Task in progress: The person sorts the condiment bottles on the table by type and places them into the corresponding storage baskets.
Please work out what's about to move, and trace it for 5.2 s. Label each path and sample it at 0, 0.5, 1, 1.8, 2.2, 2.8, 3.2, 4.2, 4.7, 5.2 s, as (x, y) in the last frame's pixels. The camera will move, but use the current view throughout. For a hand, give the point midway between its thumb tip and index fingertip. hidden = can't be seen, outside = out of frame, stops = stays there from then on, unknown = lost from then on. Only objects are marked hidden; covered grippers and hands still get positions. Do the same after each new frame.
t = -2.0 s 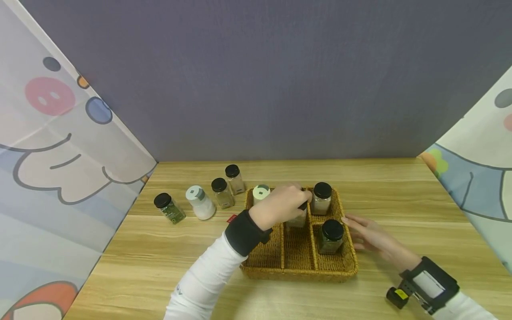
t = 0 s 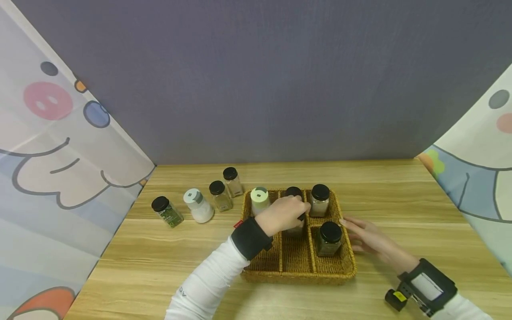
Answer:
left hand: (306, 224) (306, 224) (308, 219) (290, 205) (275, 198) (254, 194) (242, 194) (225, 189) stops

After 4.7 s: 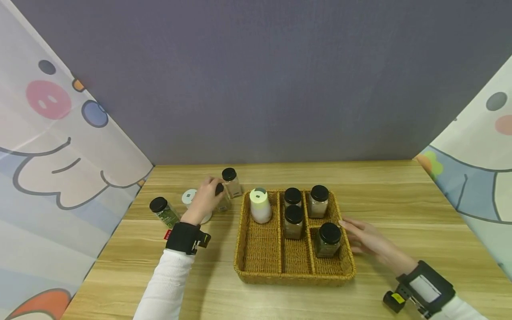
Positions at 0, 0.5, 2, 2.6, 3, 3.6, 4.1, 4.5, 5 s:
black-lidded jar of tan spice: (222, 197) (223, 197) (223, 199) (229, 199) (232, 200) (235, 199) (238, 200) (245, 201) (255, 210)
left hand: (222, 189) (221, 189) (221, 194) (228, 194) (233, 194) (234, 194) (237, 196) (244, 197) (254, 203)

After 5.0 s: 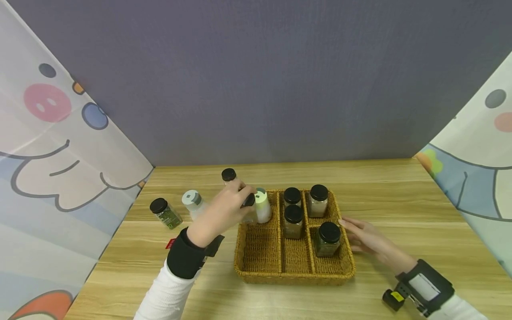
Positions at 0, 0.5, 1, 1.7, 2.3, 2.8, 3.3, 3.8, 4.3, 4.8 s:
black-lidded jar of tan spice: (250, 209) (259, 214) (269, 219) (282, 228) (292, 233) (298, 238) (300, 242) (301, 246) (301, 250) (301, 251)
left hand: (253, 203) (264, 210) (274, 216) (289, 225) (301, 231) (307, 239) (309, 243) (309, 246) stops

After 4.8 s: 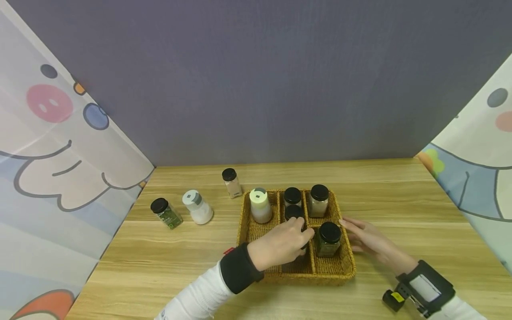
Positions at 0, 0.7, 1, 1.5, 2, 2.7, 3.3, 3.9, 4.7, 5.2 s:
left hand: (309, 249) (309, 247) (308, 242) (293, 223) (274, 206) (256, 189) (242, 179) (237, 175) (236, 176) (234, 181)

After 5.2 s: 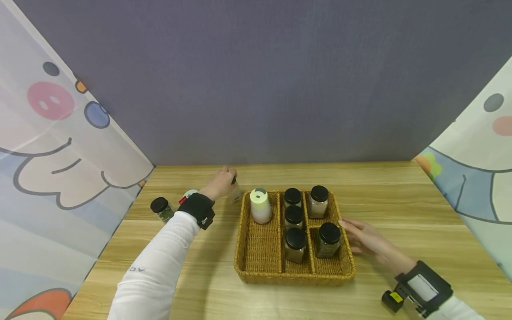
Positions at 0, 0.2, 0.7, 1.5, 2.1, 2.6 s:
black-lidded jar of pale pinkish powder: (235, 189) (235, 191) (236, 191) (232, 185) (232, 179) (239, 175)
left hand: (235, 182) (234, 183) (234, 184) (230, 179) (230, 174) (235, 170)

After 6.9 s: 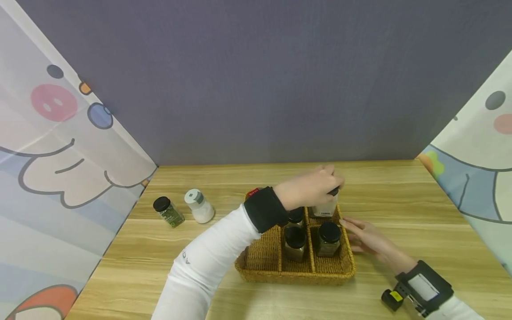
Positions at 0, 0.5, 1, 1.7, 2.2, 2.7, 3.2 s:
black-lidded jar of pale pinkish powder: hidden (327, 207) (328, 211) (326, 215) (326, 219) stops

